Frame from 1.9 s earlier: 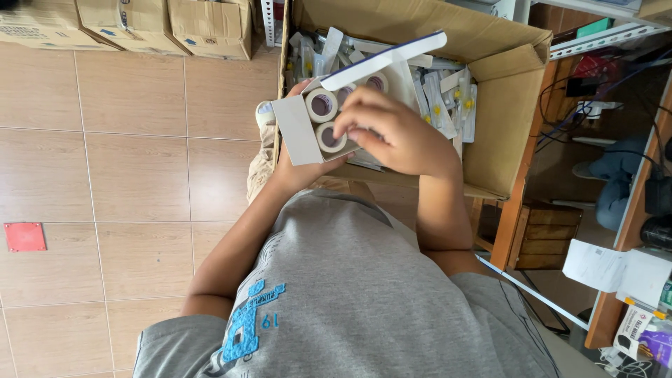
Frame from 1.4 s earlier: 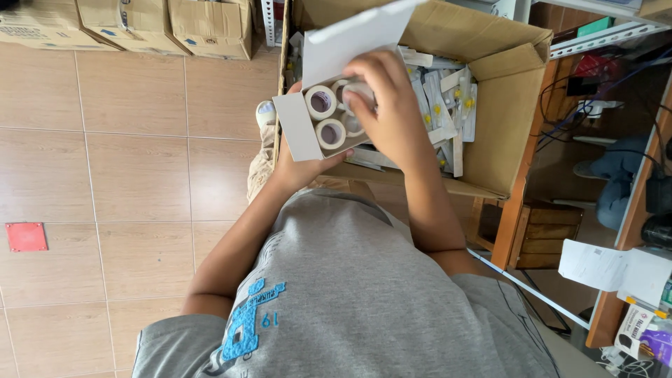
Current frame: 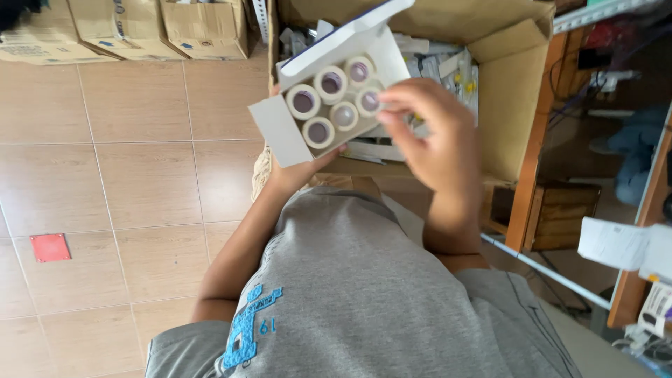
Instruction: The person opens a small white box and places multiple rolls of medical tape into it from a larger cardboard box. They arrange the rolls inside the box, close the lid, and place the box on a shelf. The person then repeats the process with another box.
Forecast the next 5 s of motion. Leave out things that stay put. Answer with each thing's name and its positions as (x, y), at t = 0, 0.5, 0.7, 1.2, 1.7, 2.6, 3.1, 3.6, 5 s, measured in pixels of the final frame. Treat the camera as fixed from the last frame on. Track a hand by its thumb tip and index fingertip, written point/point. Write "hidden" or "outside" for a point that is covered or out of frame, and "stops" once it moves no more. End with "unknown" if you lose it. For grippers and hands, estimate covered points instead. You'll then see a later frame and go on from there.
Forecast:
white and blue surgical tape box: (334, 100) (322, 86) (323, 87) (332, 95) (334, 93) (341, 98) (340, 102) stops
white tape roll with purple core: (331, 83) (315, 68) (319, 69) (327, 78) (328, 75) (337, 79) (345, 91) (343, 84) (345, 85)
white tape roll: hidden hidden (412, 134) (412, 134) (409, 122) (367, 124) (357, 124) (355, 119) (354, 117)
white tape roll: hidden hidden (429, 123) (425, 117) (419, 117) (397, 115) (385, 107) (382, 105) (409, 92)
left hand: (348, 146)/(290, 78) (338, 138)/(321, 109) (340, 138)/(320, 106) (345, 147)/(314, 104) (347, 144)/(312, 98) (353, 143)/(300, 77) (350, 148)/(295, 77) (352, 149)/(295, 78) (351, 149)/(299, 82)
right hand: (385, 105)/(388, 92) (424, 147)/(437, 144) (425, 142)/(432, 120) (419, 131)/(431, 121) (410, 138)/(392, 137) (379, 138)/(375, 131) (374, 134)/(365, 127) (371, 130)/(362, 125) (396, 86)/(407, 59)

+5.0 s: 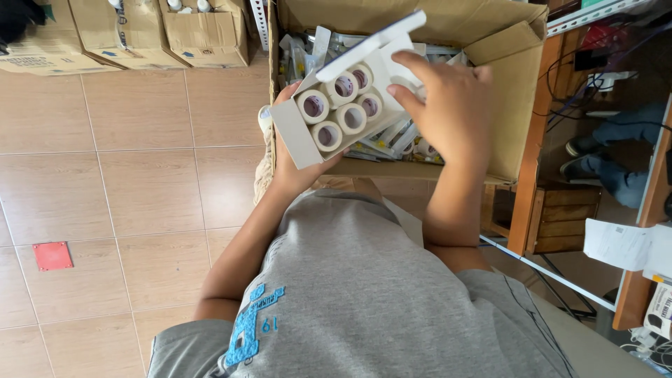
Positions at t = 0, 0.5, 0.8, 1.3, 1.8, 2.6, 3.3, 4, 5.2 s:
white and blue surgical tape box: (341, 105) (338, 104) (337, 107) (338, 107) (339, 103) (336, 101) (323, 88) (333, 89) (341, 104)
white tape roll with purple core: (342, 86) (339, 86) (336, 90) (334, 89) (332, 88) (330, 85) (314, 74) (325, 75) (333, 90)
white tape roll: (352, 118) (347, 116) (347, 120) (350, 123) (349, 118) (347, 116) (337, 102) (346, 105) (354, 117)
white tape roll: (405, 92) hidden hidden hidden (360, 71) (356, 70) (338, 52) (349, 56) (358, 73)
white tape roll with purple core: hidden hidden hidden hidden hidden hidden (430, 142) hidden (384, 97)
left hand: (350, 150)/(298, 84) (347, 148)/(293, 83) (344, 148)/(299, 88) (346, 153)/(295, 84) (344, 151)/(293, 84) (345, 147)/(290, 80) (336, 138)/(277, 89) (343, 138)/(280, 82) (347, 150)/(292, 87)
right hand: (392, 86)/(402, 60) (345, 110)/(360, 97) (352, 85)/(362, 83) (346, 89)/(360, 86) (363, 96)/(358, 73) (380, 93)/(362, 71) (410, 115)/(412, 96) (414, 145)/(413, 134) (375, 125)/(381, 110)

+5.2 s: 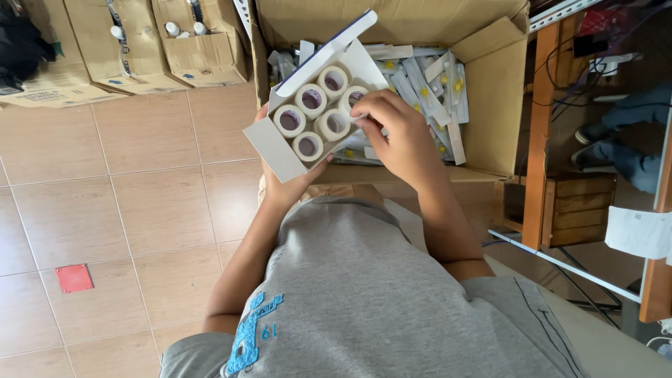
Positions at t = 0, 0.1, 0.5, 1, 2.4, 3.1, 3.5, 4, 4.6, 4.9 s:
white and blue surgical tape box: (320, 112) (319, 111) (318, 116) (321, 122) (325, 129) hidden outside outside stops
white tape roll with purple core: (311, 100) (310, 99) (310, 102) (314, 106) (315, 108) outside outside outside outside outside
white tape roll: (334, 124) (333, 124) (329, 130) (328, 140) (336, 151) hidden outside outside outside outside
white tape roll: (333, 81) (333, 80) (332, 85) (338, 89) (345, 95) outside outside outside outside outside
white tape roll with purple core: (356, 102) (356, 106) (354, 106) (351, 117) (365, 129) hidden outside outside outside outside
left hand: (333, 156)/(271, 101) (332, 156)/(269, 100) (331, 159)/(273, 101) (332, 160)/(275, 101) (327, 162)/(274, 99) outside outside outside (195, 23)/(212, 22) (226, 146)/(213, 116)
right hand: (353, 129)/(355, 115) (356, 123)/(359, 111) (355, 118)/(354, 113) (355, 122)/(351, 113) (368, 110)/(372, 83) outside outside outside (418, 33)/(415, 28) (419, 108)/(421, 94)

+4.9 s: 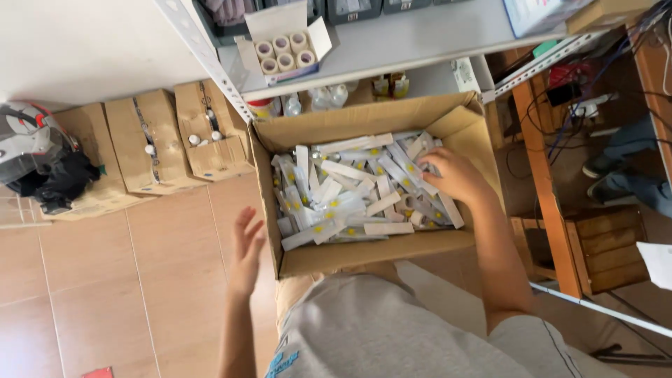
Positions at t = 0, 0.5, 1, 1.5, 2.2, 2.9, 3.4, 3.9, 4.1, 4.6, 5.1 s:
white and blue surgical tape box: hidden hidden hidden hidden hidden hidden hidden hidden outside (574, 267) (399, 196)
left hand: (260, 234)/(248, 209) (284, 239)/(266, 209) (346, 202)/(337, 174) (648, 345)/outside outside outside outside outside outside (526, 259)/(546, 223) (386, 193)/(382, 159)
right hand: (422, 179)/(422, 168) (424, 174)/(427, 163) (539, 164)/(538, 159) (577, 310)/(587, 309) outside unknown

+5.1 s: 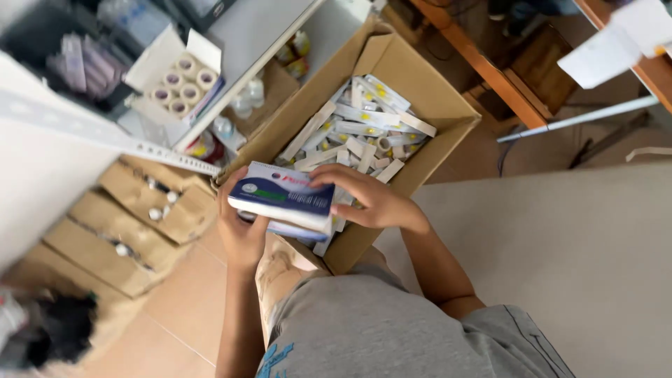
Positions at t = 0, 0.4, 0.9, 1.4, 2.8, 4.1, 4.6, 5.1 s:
white and blue surgical tape box: (284, 200) (277, 207) (270, 206) (299, 213) (282, 212) (305, 219) (296, 207) (302, 189)
left hand: (270, 202)/(245, 171) (270, 221)/(225, 197) (268, 214)/(228, 195) (244, 231)/(239, 220) (256, 233)/(244, 220) (261, 239)/(250, 224) (267, 234)/(270, 236) (271, 220)/(273, 220)
right hand: (333, 214)/(313, 187) (300, 201)/(290, 185) (295, 208)/(289, 188) (344, 151)/(337, 157) (357, 131)/(357, 120) (377, 163)/(373, 159) (370, 173)/(360, 164) (296, 216)/(294, 209)

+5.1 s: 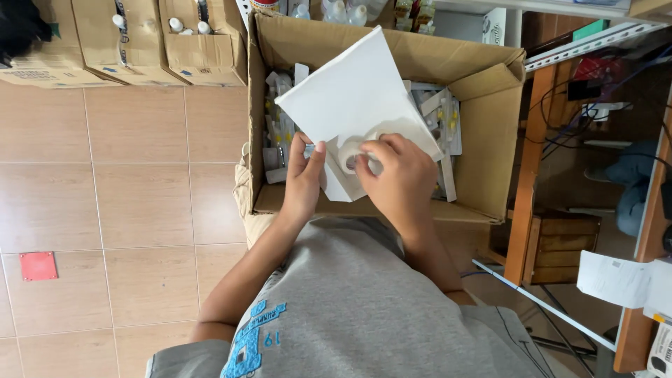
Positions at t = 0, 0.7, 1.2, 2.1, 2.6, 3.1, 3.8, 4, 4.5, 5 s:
white and blue surgical tape box: (368, 142) (362, 138) (364, 138) (341, 108) (350, 108) (353, 110) (357, 112) (358, 113) (362, 128) (359, 130)
white tape roll: (352, 159) (339, 143) (336, 141) (318, 127) (326, 128) (329, 130) (330, 128) (331, 131) (341, 142) (339, 144)
white tape roll: (375, 152) (373, 143) (355, 160) (344, 138) (350, 140) (353, 142) (353, 143) (354, 146) (363, 157) (360, 159)
white tape roll: hidden hidden hidden hidden hidden hidden (434, 117) (439, 119) (366, 118) (357, 120)
left hand: (321, 145)/(322, 147) (322, 148)/(320, 131) (319, 146)/(316, 136) (293, 136)/(293, 130) (300, 135)/(302, 130) (303, 136)/(304, 130) (305, 136)/(305, 125) (306, 137)/(305, 127) (324, 146)/(320, 144) (325, 148)/(314, 124)
right hand: (360, 157)/(366, 149) (370, 156)/(371, 142) (364, 169)/(356, 161) (441, 139)/(437, 135) (430, 124)/(440, 102) (443, 129)/(435, 115) (445, 130)/(438, 111) (443, 137)/(441, 119) (373, 135)/(368, 117) (362, 136)/(360, 115)

